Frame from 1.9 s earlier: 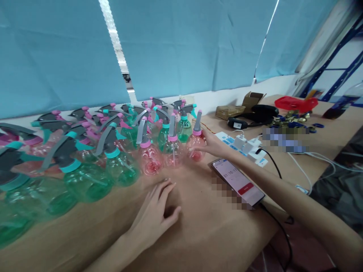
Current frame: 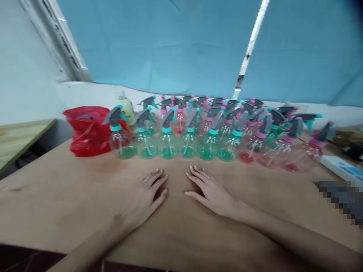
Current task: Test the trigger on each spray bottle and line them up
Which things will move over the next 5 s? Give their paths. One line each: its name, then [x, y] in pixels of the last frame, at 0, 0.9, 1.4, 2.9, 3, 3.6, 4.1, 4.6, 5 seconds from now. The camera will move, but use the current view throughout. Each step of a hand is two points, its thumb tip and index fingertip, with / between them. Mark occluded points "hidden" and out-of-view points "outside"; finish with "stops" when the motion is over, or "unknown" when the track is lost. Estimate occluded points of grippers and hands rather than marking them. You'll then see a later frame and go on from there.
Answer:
green spray bottle: [121, 141] [118, 143] hidden [210, 170] [210, 166] [205, 164] stops
left hand: [165, 190]/[167, 177] [128, 144]/[110, 134] unknown
right hand: [188, 195]/[186, 175] [136, 191]/[137, 176] [138, 195]/[136, 181] [214, 196]/[209, 157] [219, 195]/[213, 162] [221, 192]/[213, 168] [221, 191]/[213, 168] [221, 186]/[213, 168] unknown

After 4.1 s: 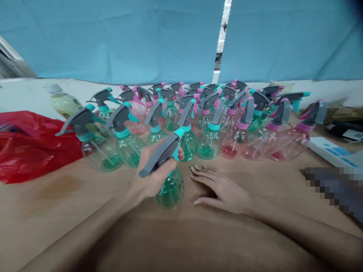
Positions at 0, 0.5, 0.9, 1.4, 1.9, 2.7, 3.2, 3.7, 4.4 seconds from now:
left hand: [174, 159]/[182, 155] [177, 154]/[183, 139] [178, 155]/[182, 146] [179, 156]/[185, 144] [178, 156]/[183, 146] [180, 157]/[188, 146] [178, 159]/[187, 153] [177, 161]/[187, 150] [180, 159]/[189, 154]

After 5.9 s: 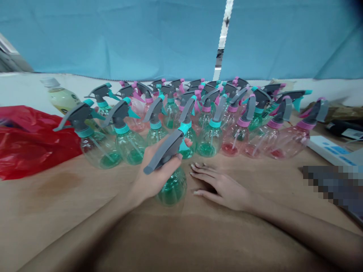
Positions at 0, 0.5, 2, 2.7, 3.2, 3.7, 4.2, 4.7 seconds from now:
left hand: [181, 155]/[190, 142] [181, 154]/[187, 146] [181, 154]/[188, 142] [181, 155]/[190, 144] [184, 150]/[188, 142] [185, 150]/[190, 145] [184, 151]/[184, 152] [185, 150]/[189, 143]

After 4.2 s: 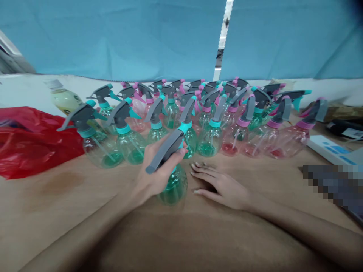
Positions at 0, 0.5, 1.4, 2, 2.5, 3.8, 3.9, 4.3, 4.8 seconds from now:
green spray bottle: [172, 179] [173, 179] [173, 179] [173, 178] [173, 179] [176, 179] [176, 179] [175, 180] [164, 186]
left hand: [185, 150]/[185, 151] [186, 149]/[189, 142] [185, 150]/[187, 138] [184, 150]/[187, 138] [184, 150]/[187, 138] [191, 151]/[187, 144] [192, 153]/[187, 143] [188, 164]/[178, 145] [170, 183]/[163, 168]

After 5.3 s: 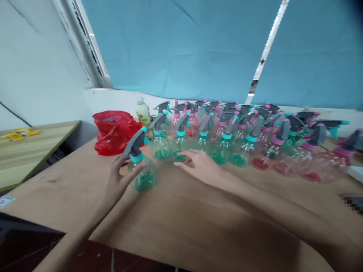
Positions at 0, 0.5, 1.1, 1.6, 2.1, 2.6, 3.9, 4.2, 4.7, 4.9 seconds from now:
green spray bottle: [142, 169] [134, 149] [140, 143] [139, 143] [138, 138] stops
green spray bottle: [161, 142] [160, 144] [160, 143] [159, 147] [163, 168] [202, 188] [217, 175] [217, 174] stops
left hand: [146, 163]/[140, 159] [135, 142]/[133, 140] [140, 137]/[138, 134] [139, 138]/[137, 132] [154, 160]/[151, 143] [218, 169]/[222, 154] [228, 156]/[231, 155] unknown
right hand: [178, 163]/[177, 155] [156, 147]/[164, 134] [151, 142]/[163, 125] [150, 145]/[161, 137] [156, 171]/[162, 155] [197, 199]/[200, 172] [238, 199]/[229, 172] [238, 198]/[229, 171] unknown

